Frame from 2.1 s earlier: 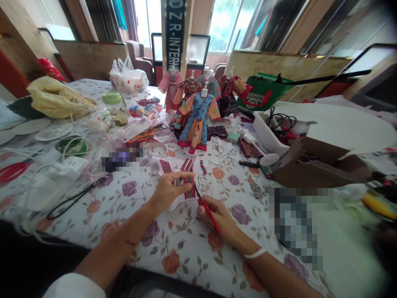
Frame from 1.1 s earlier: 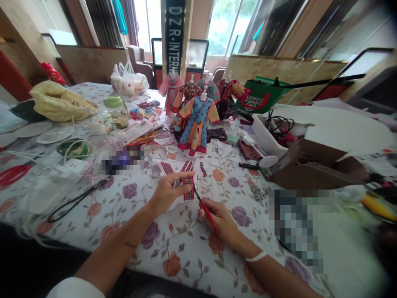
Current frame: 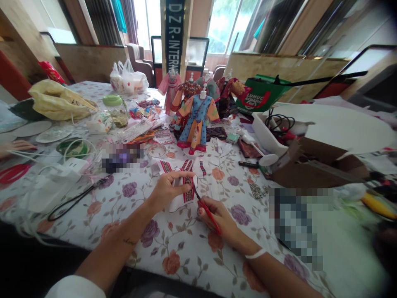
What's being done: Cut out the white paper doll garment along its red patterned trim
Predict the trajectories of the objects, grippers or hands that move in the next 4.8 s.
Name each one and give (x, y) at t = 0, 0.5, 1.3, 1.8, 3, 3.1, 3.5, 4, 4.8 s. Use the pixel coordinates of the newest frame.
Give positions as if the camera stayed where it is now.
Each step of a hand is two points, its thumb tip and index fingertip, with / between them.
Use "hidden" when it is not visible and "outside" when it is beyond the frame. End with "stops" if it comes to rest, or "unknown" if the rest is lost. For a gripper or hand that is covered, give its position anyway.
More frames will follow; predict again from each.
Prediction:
left hand: (193, 186)/(194, 175) (193, 187)/(195, 175) (194, 187)/(196, 175) (195, 186)/(197, 178) (196, 191)/(199, 181) (196, 191)/(199, 181) (197, 191)/(199, 180) (197, 191)/(199, 180) (193, 187)/(197, 178)
right hand: (197, 207)/(207, 216) (199, 207)/(206, 216) (198, 204)/(206, 215) (201, 211)/(209, 218) (203, 214)/(208, 220) stops

